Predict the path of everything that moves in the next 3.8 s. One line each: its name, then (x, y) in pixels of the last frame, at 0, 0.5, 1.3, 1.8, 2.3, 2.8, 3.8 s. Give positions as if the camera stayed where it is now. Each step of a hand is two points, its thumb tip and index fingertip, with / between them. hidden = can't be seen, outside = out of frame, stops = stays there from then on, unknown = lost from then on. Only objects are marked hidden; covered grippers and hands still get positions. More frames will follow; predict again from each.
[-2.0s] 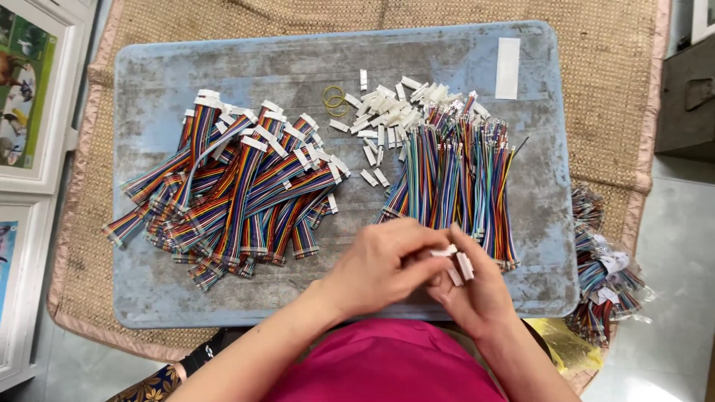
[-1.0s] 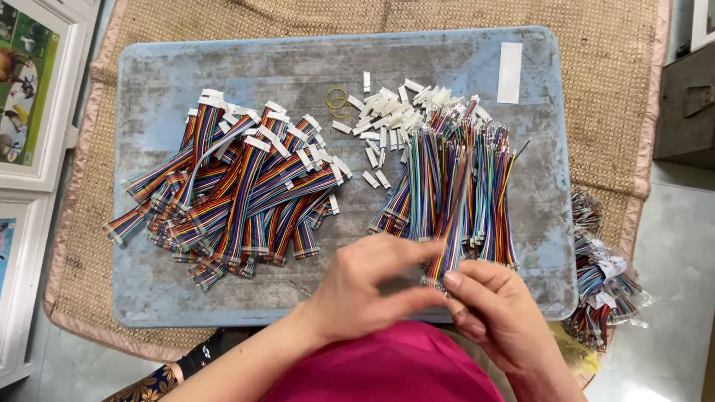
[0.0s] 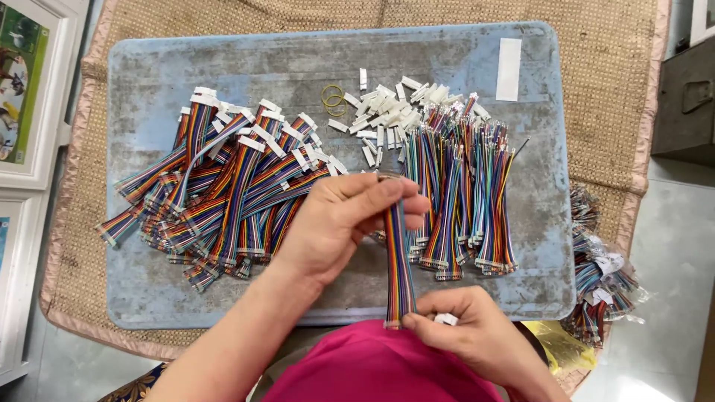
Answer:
rainbow ribbon cable: (397, 255) (390, 303) (382, 302) (409, 273) (410, 280) (407, 285) (398, 288)
handful of white plastic connectors: (446, 319) (456, 301) (476, 268) (446, 262) (449, 269) (451, 275) (447, 281)
left hand: (399, 191)/(414, 191) (444, 273)/(427, 291) (433, 271)/(433, 285) (409, 285)/(418, 293) (407, 290)/(414, 299) (406, 294)/(408, 305) (396, 297)/(394, 310)
right hand: (404, 321)/(408, 338) (453, 243)/(432, 244) (433, 250)/(423, 248) (428, 269)/(416, 244) (419, 282)/(415, 270) (421, 282)/(409, 258) (421, 290)/(408, 281)

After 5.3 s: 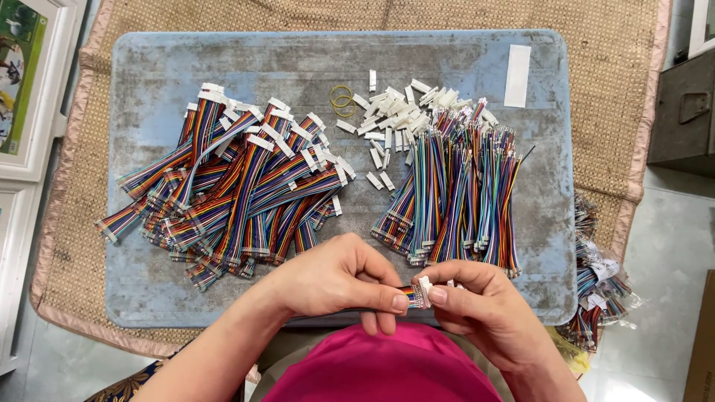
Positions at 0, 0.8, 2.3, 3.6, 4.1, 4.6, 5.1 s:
left hand: (406, 306)/(401, 319) (405, 306)/(404, 317) (410, 303)/(399, 306) (407, 300)/(397, 311) (401, 284)/(395, 303) (398, 288)/(390, 302) (401, 297)/(385, 311)
right hand: (432, 295)/(421, 286) (429, 299)/(414, 289) (432, 294)/(427, 287) (422, 298)/(422, 289) (422, 286)/(424, 278) (427, 289)/(422, 280) (432, 283)/(423, 266)

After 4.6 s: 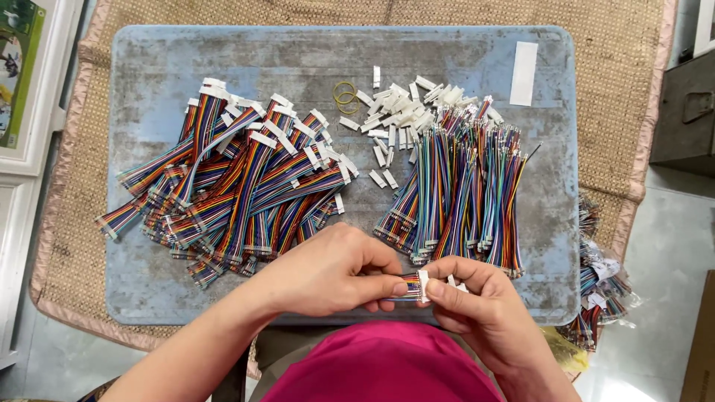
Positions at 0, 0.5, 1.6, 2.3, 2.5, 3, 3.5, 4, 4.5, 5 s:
rainbow ribbon cable: (409, 287) (408, 289) (387, 262) (371, 352) (373, 352) (375, 341) (378, 317) (373, 295) (368, 284) (367, 279)
handful of white plastic connectors: (457, 285) (464, 281) (433, 317) hidden hidden hidden hidden hidden hidden hidden
left hand: (402, 288)/(393, 302) (404, 297)/(388, 311) (392, 209)/(407, 206) (419, 335)/(430, 335) (424, 336)/(426, 345) (422, 324)/(428, 331) (426, 299)/(428, 311) (422, 275)/(426, 289) (418, 257)/(422, 273) (418, 245)/(417, 265)
right hand: (430, 289)/(425, 280) (435, 283)/(426, 265) (392, 312)/(381, 326) (431, 292)/(406, 283) (425, 296)/(413, 288) (437, 273)/(411, 284) (440, 255)/(408, 265) (433, 235)/(464, 275) (435, 232)/(406, 235) (426, 223)/(418, 242)

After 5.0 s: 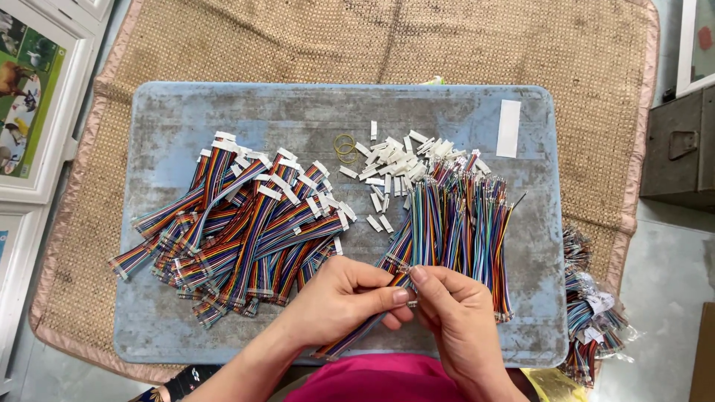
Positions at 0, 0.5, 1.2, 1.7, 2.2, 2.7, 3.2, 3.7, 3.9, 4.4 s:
rainbow ribbon cable: (362, 326) (364, 322) (365, 325) (364, 334) (358, 329) (395, 287) (401, 309) (407, 323) (402, 312) (401, 312)
white plastic connector: hidden hidden hidden hidden hidden (421, 286) (408, 299) (405, 303) (414, 304) (413, 307)
left hand: (409, 296)/(407, 315) (407, 293)/(407, 311) (407, 299)/(412, 311) (410, 307)/(413, 318) (412, 302)/(408, 322) (397, 296)/(406, 303) (401, 320)/(411, 325) (405, 334)/(411, 339) (398, 320)/(401, 330) (399, 319)/(400, 329)
right hand: (417, 272)/(410, 290) (417, 271)/(409, 295) (421, 277)/(408, 304) (415, 275)/(430, 313) (412, 282)/(400, 276) (425, 288)/(390, 263) (414, 307)/(403, 292) (410, 314)/(397, 318) (421, 312)/(409, 305) (419, 315)/(402, 303)

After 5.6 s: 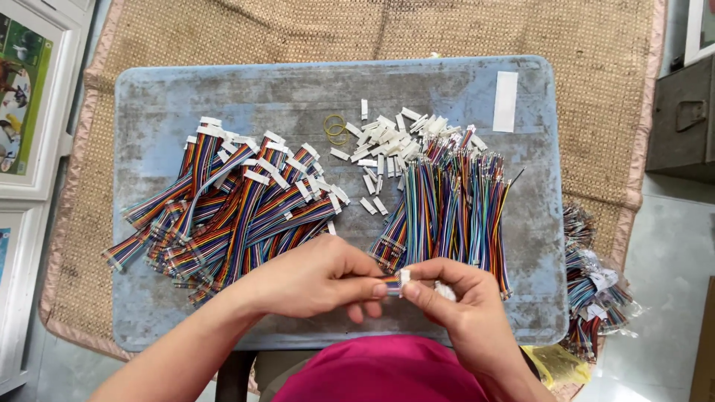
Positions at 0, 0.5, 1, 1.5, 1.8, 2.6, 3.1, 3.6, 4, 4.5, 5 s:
rainbow ribbon cable: (389, 284) (385, 279) (385, 279) (312, 222) (303, 229) (279, 250) stops
rainbow ribbon cable: hidden hidden hidden hidden hidden (448, 235) (444, 244) (442, 245) (427, 236) (412, 268) (390, 236)
white plastic connector: (404, 280) (404, 278) (399, 277) (326, 208) stops
left hand: (387, 292)/(377, 314) (391, 290)/(379, 305) (385, 280)/(380, 302) (313, 219)/(321, 217) (343, 223)/(348, 196) (434, 266)/(433, 276) (438, 251)/(430, 251) (432, 258)/(428, 270) (426, 318)/(447, 295) (409, 283)/(440, 277) (411, 298)/(433, 281)
right hand: (405, 290)/(405, 278) (404, 285)/(406, 273) (400, 284)/(400, 276) (495, 255)/(490, 260) (461, 286)/(496, 284) (434, 296)/(433, 301) (445, 285)/(442, 286) (424, 309)/(434, 318) (415, 317)/(433, 364) (424, 339)/(399, 365) (411, 301)/(433, 335)

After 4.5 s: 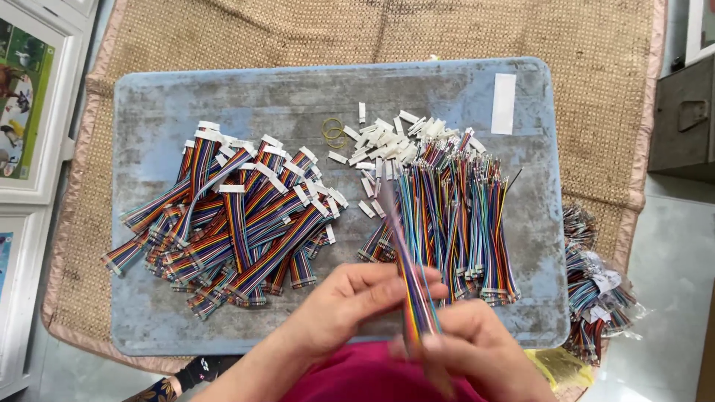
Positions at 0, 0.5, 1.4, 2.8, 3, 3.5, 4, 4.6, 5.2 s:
rainbow ribbon cable: (408, 271) (386, 239) (383, 286) (415, 268) (410, 266) (404, 280) (405, 294) (400, 307) (396, 307)
white plastic connector: hidden hidden hidden hidden hidden (428, 278) (421, 290) (413, 304) (416, 302)
left hand: (405, 286)/(436, 280) (407, 301)/(430, 284) (420, 252)/(424, 266) (415, 280)/(416, 292) (408, 274)/(415, 286) (405, 290)/(407, 305) (403, 307)/(412, 314) (400, 317)/(399, 328) (397, 317)/(390, 328)
right hand: (420, 343)/(396, 369) (408, 305)/(430, 339) (442, 277)/(425, 251) (438, 263)/(423, 309) (442, 263)/(413, 239) (427, 282)/(416, 254) (418, 296)/(403, 280) (417, 309)/(409, 294) (420, 307)/(407, 291)

